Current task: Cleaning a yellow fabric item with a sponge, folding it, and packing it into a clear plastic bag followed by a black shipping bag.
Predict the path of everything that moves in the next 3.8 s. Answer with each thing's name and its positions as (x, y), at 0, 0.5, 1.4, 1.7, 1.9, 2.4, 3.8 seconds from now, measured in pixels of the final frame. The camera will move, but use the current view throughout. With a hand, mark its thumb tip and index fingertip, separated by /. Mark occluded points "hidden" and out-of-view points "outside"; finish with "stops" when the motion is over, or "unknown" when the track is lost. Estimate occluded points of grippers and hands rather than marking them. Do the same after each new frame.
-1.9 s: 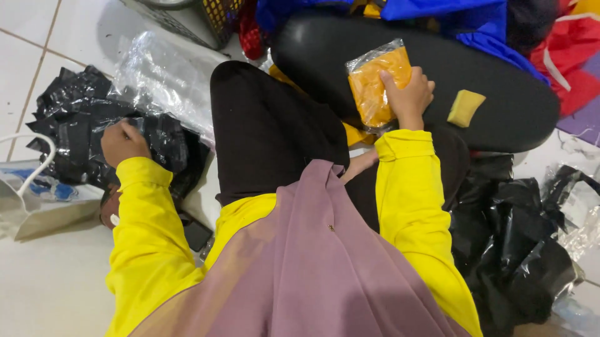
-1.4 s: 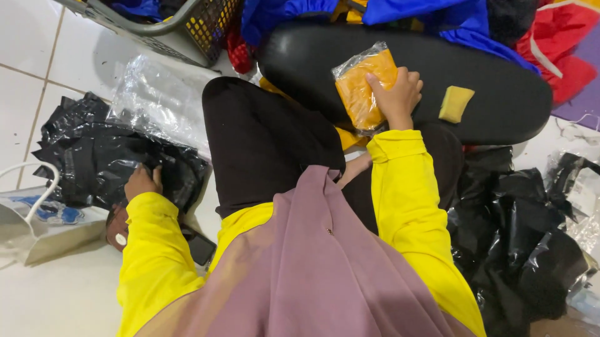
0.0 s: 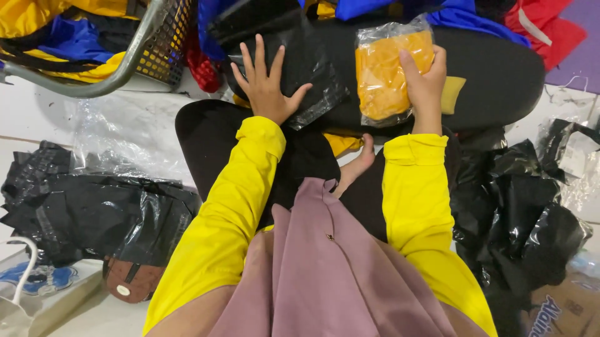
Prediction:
yellow fabric in clear plastic bag: (392, 73) (388, 80) (355, 104) (362, 98) (368, 92) (354, 93) (350, 110)
black plastic shipping bag: (279, 61) (288, 53) (288, 48) (286, 46) (279, 46) (276, 56) (295, 42)
left hand: (312, 84)/(287, 47) (310, 86)/(311, 81) (320, 95)/(321, 62) (309, 87)/(315, 80) (307, 89)/(322, 77) (323, 80)/(324, 65) (329, 87)/(356, 63)
right hand: (403, 51)/(421, 49) (421, 48)/(411, 48) (364, 77)/(365, 59) (380, 69)/(380, 56) (393, 63)/(391, 52) (369, 66)/(370, 47) (352, 79)/(364, 60)

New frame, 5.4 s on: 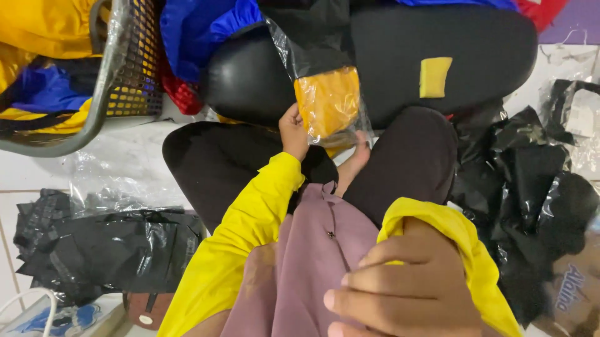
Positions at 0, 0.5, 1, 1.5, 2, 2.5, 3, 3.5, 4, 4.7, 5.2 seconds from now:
yellow fabric in clear plastic bag: (327, 101) (328, 103) (321, 106) (314, 104) hidden hidden hidden hidden hidden hidden hidden
black plastic shipping bag: (314, 39) (311, 32) (300, 37) (291, 51) (300, 59) (304, 70) (307, 65) (303, 66) (299, 70) (299, 82) (311, 91)
left hand: (320, 112)/(315, 104) (320, 113)/(315, 104) (321, 122)/(317, 113) (314, 127)/(316, 130) (321, 140)/(320, 139) (286, 82)/(286, 65) (322, 66)/(331, 31) (312, 118)/(313, 74) (276, 118)/(295, 103) (264, 127)/(284, 110) (274, 92)/(277, 88)
right hand: (344, 329)/(341, 316) (326, 149)/(310, 106) (317, 117)/(309, 102) (310, 97)/(311, 101) (306, 113)/(307, 116) (313, 166)/(300, 156) (305, 105)/(313, 59) (310, 122)/(315, 71) (364, 134)/(331, 101) (348, 112)/(336, 113) (341, 85)/(344, 108)

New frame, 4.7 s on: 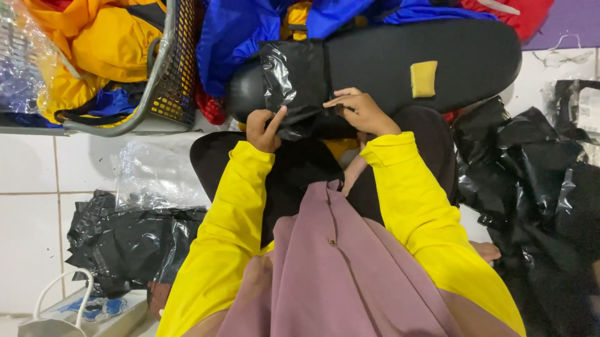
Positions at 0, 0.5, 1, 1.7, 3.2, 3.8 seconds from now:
black plastic shipping bag: (294, 84) (306, 92) (305, 90) (308, 82) (338, 91) (334, 85)
left hand: (268, 124)/(284, 109) (276, 96)/(279, 93) (276, 96)/(277, 93) (324, 94)/(319, 64) (322, 68)/(323, 49) (323, 75)/(320, 53)
right hand: (340, 108)/(330, 110) (332, 87)/(338, 107) (332, 80)/(336, 91) (334, 78)/(339, 79) (322, 101)/(323, 83) (319, 107)/(320, 76)

